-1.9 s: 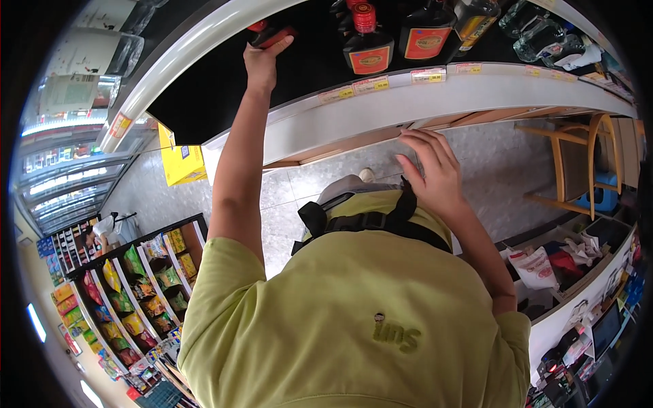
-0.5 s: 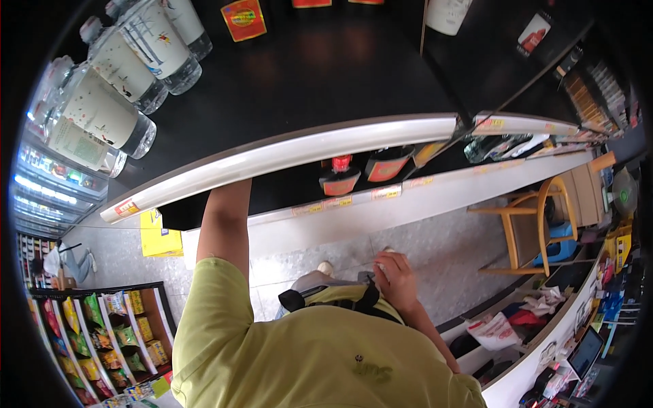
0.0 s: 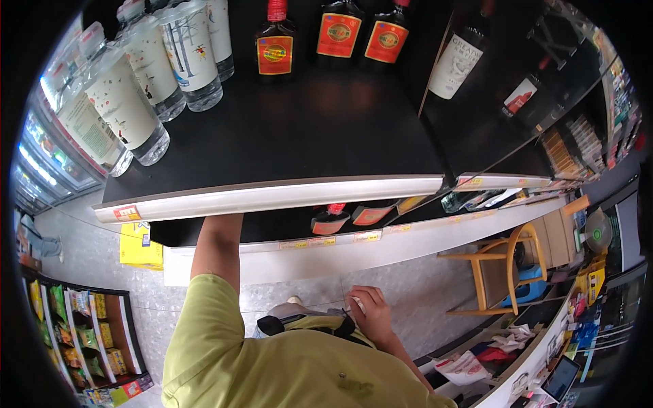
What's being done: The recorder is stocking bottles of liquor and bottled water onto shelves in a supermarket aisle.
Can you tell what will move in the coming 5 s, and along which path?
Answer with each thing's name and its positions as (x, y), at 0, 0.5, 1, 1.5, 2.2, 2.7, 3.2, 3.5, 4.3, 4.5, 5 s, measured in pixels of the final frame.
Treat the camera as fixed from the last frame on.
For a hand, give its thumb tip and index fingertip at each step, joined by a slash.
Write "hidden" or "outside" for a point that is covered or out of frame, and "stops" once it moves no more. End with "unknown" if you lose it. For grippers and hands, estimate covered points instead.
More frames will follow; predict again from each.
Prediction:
small dark liquor bottle with red cap: (338, 33) (338, 33) (338, 33) (353, 31) (480, 204) (287, 291) (246, 193) (253, 162) (271, 157) hidden hidden
left hand: (259, 160)/(255, 152) (266, 164)/(262, 156) (272, 167)/(269, 159) (273, 224)/(268, 212) (306, 295)/(300, 269) (303, 297)/(286, 260) (265, 210)/(255, 195) (267, 178)/(257, 165) (277, 155)/(269, 140) (273, 152)/(267, 138) (265, 156)/(262, 147)
right hand: (351, 301)/(353, 296) (367, 283)/(366, 275) (381, 69)/(390, 53) outside (617, 258)/(611, 175) (278, 320)/(273, 305) (307, 293)/(310, 272) (342, 301)/(348, 287) (350, 309)/(357, 298) (349, 308)/(356, 297) (346, 308)/(349, 297)

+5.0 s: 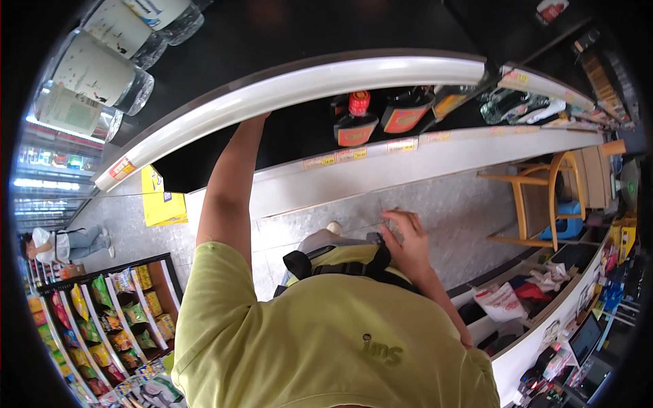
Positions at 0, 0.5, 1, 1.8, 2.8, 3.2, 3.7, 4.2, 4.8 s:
small dark liquor bottle with red cap: outside outside outside outside (330, 208) (284, 138) (274, 99) (285, 85) (300, 84)
left hand: (279, 80)/(274, 72) (280, 86)/(275, 79) (293, 89)/(290, 80) (312, 193)/(309, 180) (332, 216)/(314, 181) (294, 146)/(279, 125) (288, 111)/(275, 101) (295, 94)/(288, 80) (304, 91)/(294, 71)
right hand: (384, 230)/(387, 217) (387, 219)/(391, 205) outside outside (298, 260)/(307, 259) (320, 216)/(318, 188) (378, 218)/(383, 204) (383, 223)/(388, 212) (378, 223)/(381, 213)

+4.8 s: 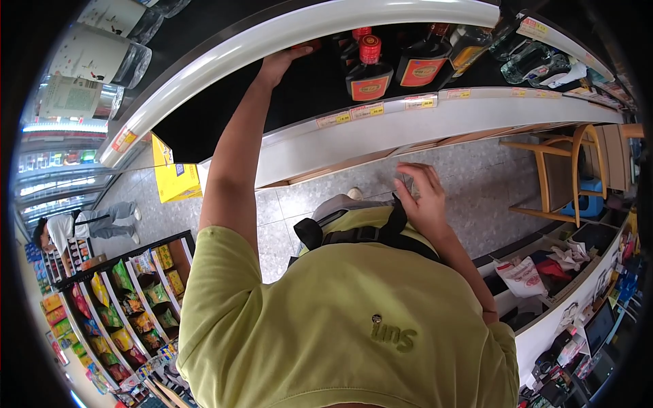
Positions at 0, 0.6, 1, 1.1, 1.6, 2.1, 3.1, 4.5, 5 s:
small dark liquor bottle with red cap: outside outside outside outside outside outside (360, 169) (316, 86) (319, 90)
left hand: (314, 52)/(301, 34) (310, 54)/(299, 38) (306, 54)/(301, 44) (305, 55)/(299, 45) (305, 79)/(297, 72) (333, 142)/(333, 135) (369, 173)/(344, 130) (330, 101)/(317, 93) (332, 105)/(323, 95)
right hand: (399, 182)/(402, 171) (393, 183)/(396, 171) (393, 176)/(396, 162) (393, 166)/(396, 149) unknown

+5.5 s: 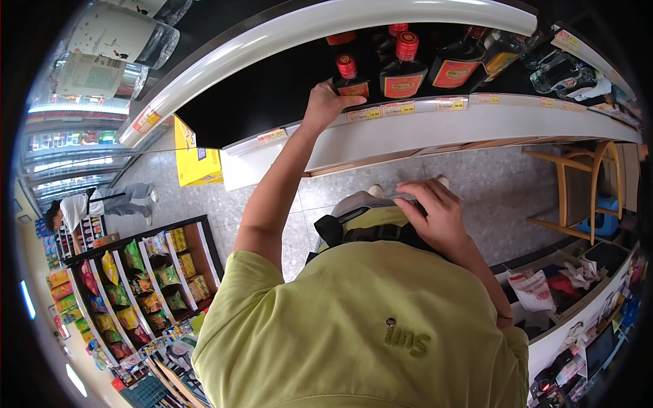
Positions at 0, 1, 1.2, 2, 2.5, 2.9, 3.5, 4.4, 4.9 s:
small dark liquor bottle with red cap: hidden hidden outside outside hidden (483, 10) (296, 121) (331, 57) (338, 55)
left hand: (363, 102)/(353, 90) (353, 106)/(343, 83) (354, 107)/(343, 79) (333, 116)/(330, 87) (321, 116)/(317, 91) (325, 150)/(297, 123) (316, 116)/(299, 100) (341, 69)/(337, 60) (343, 70)/(345, 64)
right hand: (400, 202)/(404, 191) (432, 167)/(438, 146) (444, 106)/(450, 63) unknown

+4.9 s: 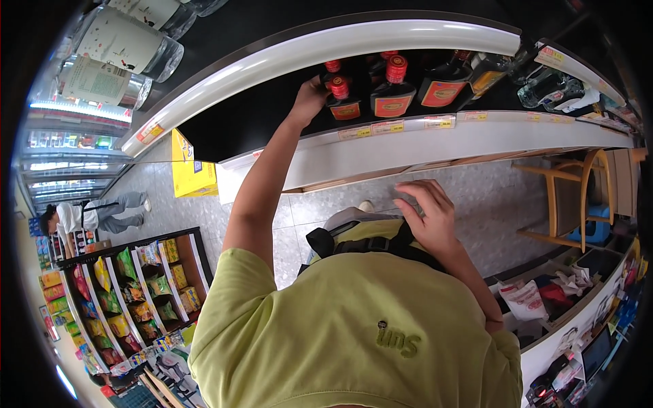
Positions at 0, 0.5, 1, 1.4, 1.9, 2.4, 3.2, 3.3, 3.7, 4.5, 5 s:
left hand: (336, 89)/(338, 83) (338, 91)/(341, 83) (337, 95)/(342, 84) (337, 93)/(341, 85) (331, 98)/(334, 86) (324, 104)/(318, 93) (342, 123)/(336, 109) (338, 124)/(333, 109) (332, 98)/(326, 79) (332, 113)/(324, 101) (343, 120)/(334, 106)
right hand: (398, 202)/(402, 190) (393, 203)/(398, 192) (392, 203)/(397, 193) (391, 207)/(397, 196) (390, 210)/(396, 199) (391, 210)/(396, 200) (388, 206)/(392, 198) stops

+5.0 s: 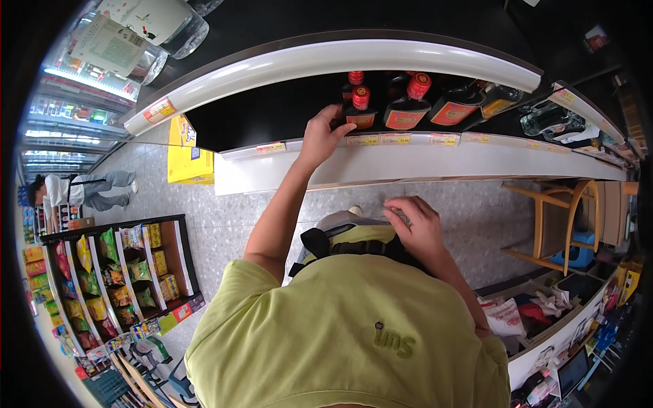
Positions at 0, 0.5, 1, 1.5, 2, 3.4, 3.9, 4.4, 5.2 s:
clear water bottle with white illustrated label: (153, 17) (153, 17) (153, 17) (153, 17) (153, 17) outside (264, 75) (290, 158) (258, 53)
left hand: (351, 125)/(344, 110) (344, 128)/(336, 106) (306, 151)/(297, 135) (329, 150)/(316, 130) (304, 162)/(294, 142) (238, 205)/(228, 195) (260, 192)/(251, 180) (251, 217)/(245, 205) (253, 240)/(245, 232)
right hand: (386, 214)/(391, 207) (382, 220)/(386, 214) (369, 213)/(369, 206) (382, 211)/(379, 204) (376, 166)/(370, 152) (140, 8)/outside (255, 60)/outside (281, 179)/(279, 141) (244, 49)/(249, 30)

